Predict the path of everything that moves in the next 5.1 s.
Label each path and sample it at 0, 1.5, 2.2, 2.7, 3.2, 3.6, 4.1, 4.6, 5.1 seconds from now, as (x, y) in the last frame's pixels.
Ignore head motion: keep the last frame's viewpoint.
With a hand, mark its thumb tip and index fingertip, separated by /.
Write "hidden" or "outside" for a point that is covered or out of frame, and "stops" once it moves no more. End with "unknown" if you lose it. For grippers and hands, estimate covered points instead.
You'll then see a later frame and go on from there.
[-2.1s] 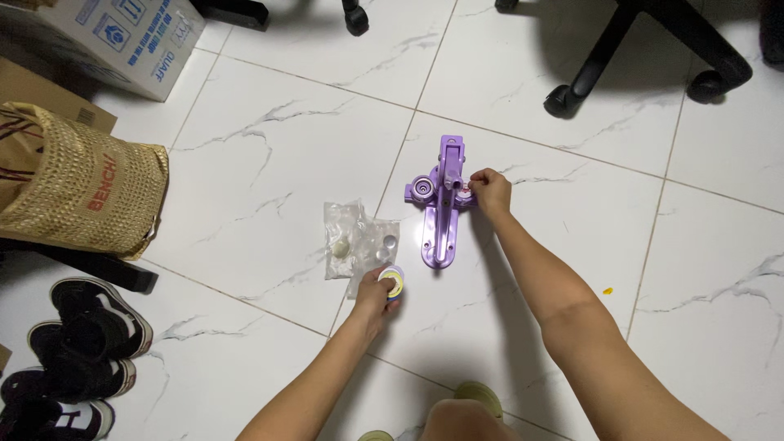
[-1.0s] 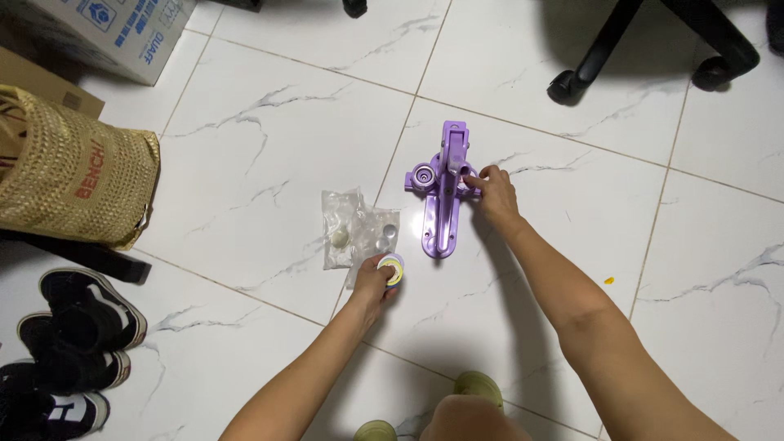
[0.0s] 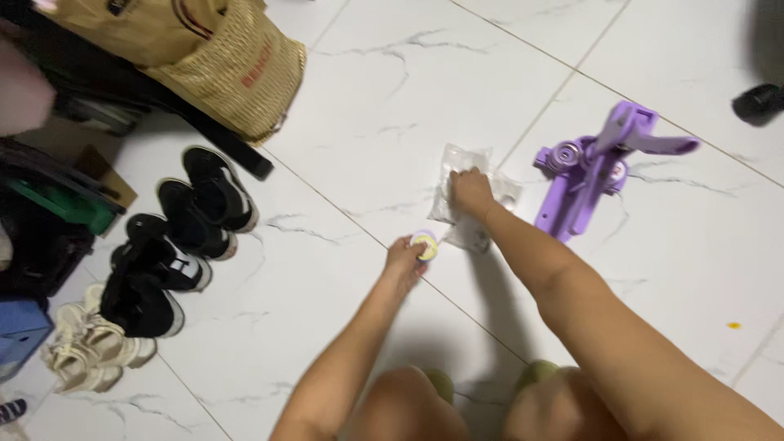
yellow printed paper circles: (424, 246) (472, 197) (464, 194) stops
stack of clear film discs: hidden (539, 212) (547, 221) (755, 382) outside (760, 431) outside outside outside
left hand: (426, 245)/(421, 238) (472, 193)/(464, 192) (528, 212)/(530, 201) (735, 380)/(719, 302) outside/(717, 391) (724, 416)/(755, 385) outside outside outside
right hand: (455, 195)/(452, 179) (553, 211)/(553, 201) (582, 219)/(579, 205) outside outside outside/(777, 416) outside outside outside

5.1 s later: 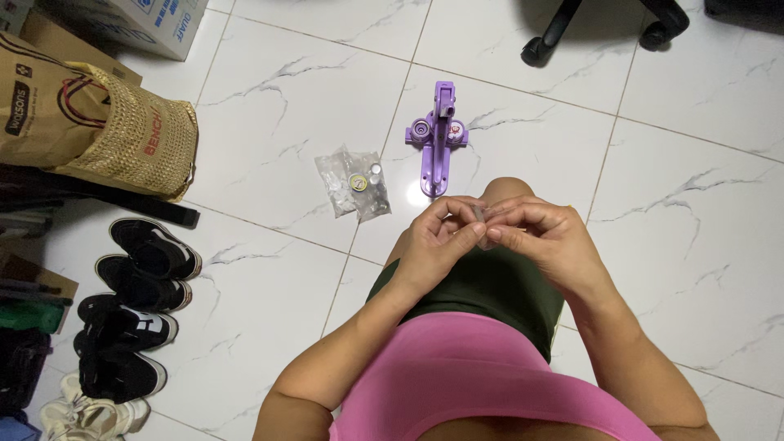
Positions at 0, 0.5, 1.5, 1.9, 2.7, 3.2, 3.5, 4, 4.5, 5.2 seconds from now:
stack of clear film discs: (481, 224) (478, 220) (474, 217) (476, 215) (469, 208) (466, 202) (463, 199) (446, 198) (416, 229) (423, 188)
single clear film disc: hidden hidden hidden hidden hidden (482, 199) (487, 194) (506, 195) (524, 167) (469, 128)
left hand: (478, 226)/(476, 220) (474, 225)/(469, 222) (472, 221)/(465, 218) (475, 223)/(469, 217) (477, 223)/(462, 208) (477, 215)/(458, 184) (478, 208)/(458, 179) (456, 192)/(439, 172) (406, 207)/(409, 200) (430, 176)/(426, 181)
right hand: (494, 232)/(488, 227) (490, 229)/(484, 224) (488, 223)/(481, 219) (490, 213)/(482, 220) (487, 215)/(481, 211) (481, 214)/(482, 210) (483, 206)/(487, 197) (525, 194)/(521, 193) (546, 165)/(545, 168) (480, 126)/(481, 126)

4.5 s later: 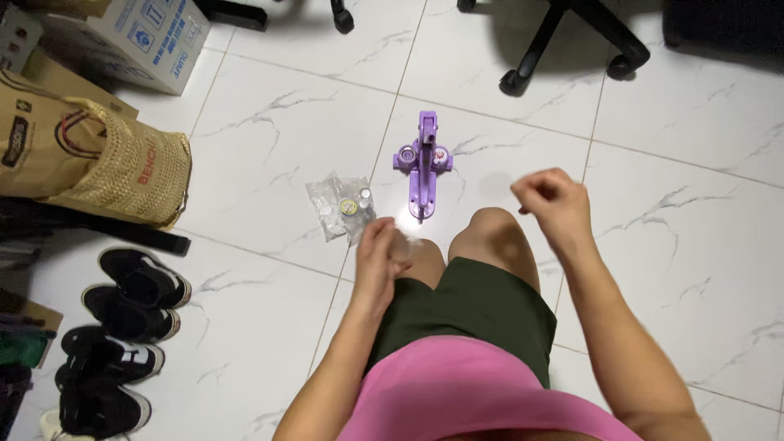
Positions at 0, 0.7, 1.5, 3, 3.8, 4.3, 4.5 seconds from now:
stack of clear film discs: (399, 247) (407, 210) (398, 218) (407, 216) (398, 219) (361, 205) (354, 210)
single clear film disc: (497, 186) (451, 152) (442, 153) stops
left hand: (388, 227)/(392, 220) (413, 198)/(411, 203) (403, 212)/(400, 211) (409, 208)/(405, 208) (397, 213)/(397, 205) (358, 205)/(356, 201) (353, 208)/(347, 206)
right hand: (517, 184)/(517, 186) (461, 151)/(462, 151) (452, 164)/(447, 158) (456, 169)/(443, 158) (455, 168)/(443, 156) (455, 166)/(456, 149) (450, 171)/(452, 153)

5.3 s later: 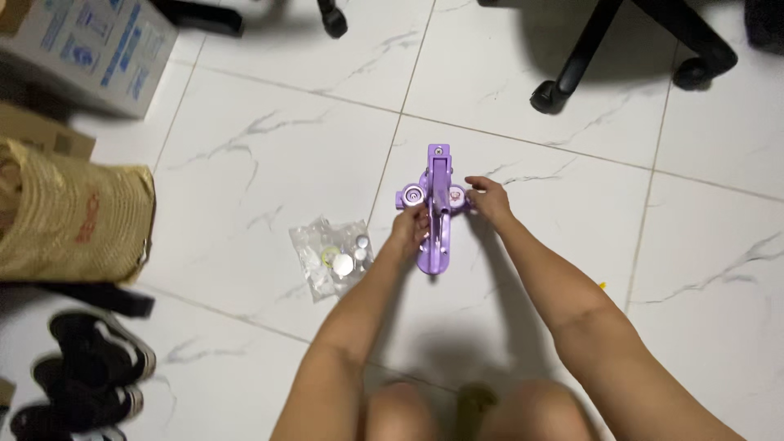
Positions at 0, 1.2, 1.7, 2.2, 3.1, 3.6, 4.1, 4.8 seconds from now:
left hand: (422, 200)/(431, 199) (416, 196)/(434, 201) (422, 200)/(435, 201) (424, 203)/(425, 192) (426, 222)/(420, 194) (405, 297)/(413, 281) outside (384, 283)/(391, 260)
right hand: (465, 195)/(466, 179) (461, 196)/(461, 189) (459, 193)/(456, 183) (455, 195)/(457, 181) (443, 193)/(449, 183) (495, 231)/(485, 212) outside (546, 283)/(536, 284)

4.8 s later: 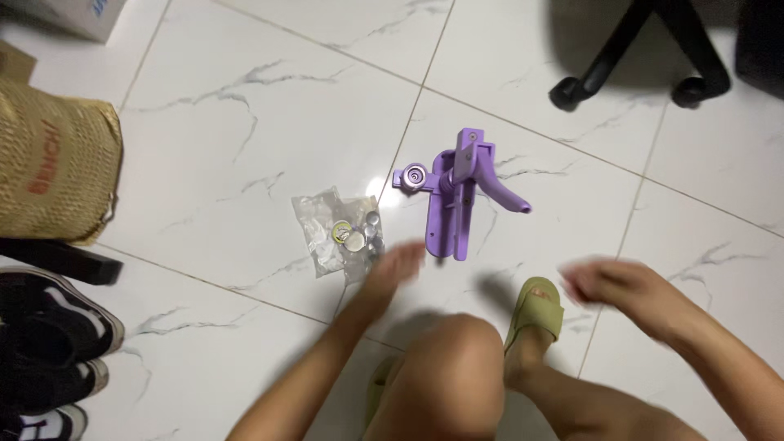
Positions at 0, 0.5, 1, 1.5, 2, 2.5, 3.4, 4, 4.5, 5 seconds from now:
left hand: (415, 269)/(420, 245) (443, 205)/(446, 176) (441, 205)/(446, 172) (447, 203)/(447, 168) (445, 208)/(442, 174) (449, 204)/(441, 175) (482, 207)/(477, 224) (496, 212)/(486, 224) (489, 212)/(481, 224) (487, 222)/(472, 220)
right hand: (589, 282)/(572, 281) (481, 177)/(472, 175) (478, 174)/(470, 178) (476, 208)/(466, 186) (525, 157)/(512, 172) (494, 207)/(493, 211) (461, 236)/(480, 220) (461, 238)/(463, 225) stops

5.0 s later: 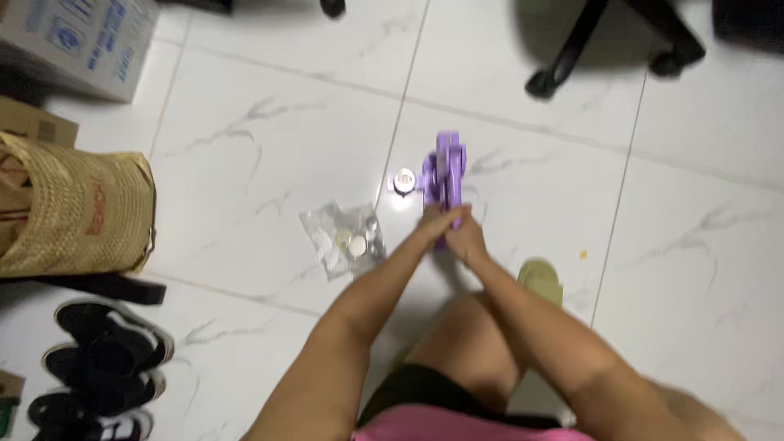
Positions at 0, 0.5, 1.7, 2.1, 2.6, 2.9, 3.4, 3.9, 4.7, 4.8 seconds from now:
plastic bag of white badge backs: (325, 239) (325, 239) (325, 239) (325, 239) (325, 239) (325, 239) (320, 236) (323, 241) (302, 238) (301, 232)
plastic bag of metal badge shells: (365, 240) (365, 240) (365, 240) (365, 240) (365, 240) (365, 240) (365, 240) (379, 236) (372, 243) (380, 251)
left hand: (467, 208)/(458, 208) (458, 187)/(458, 199) (399, 185)/(391, 171) (405, 195)/(397, 172) (382, 227)/(381, 208) (332, 259)/(325, 249) (353, 251)/(335, 240) (345, 247)/(338, 232) (302, 236)/(298, 233) (301, 229)/(298, 225)
right hand: (449, 226)/(454, 216) (445, 220)/(471, 183) (470, 163)/(457, 173) (477, 167)/(464, 177) (469, 192)/(465, 194) (443, 237)/(445, 243) (390, 249)/(381, 239) (392, 250)/(378, 230) (372, 239)/(364, 223) (362, 236)/(361, 216)

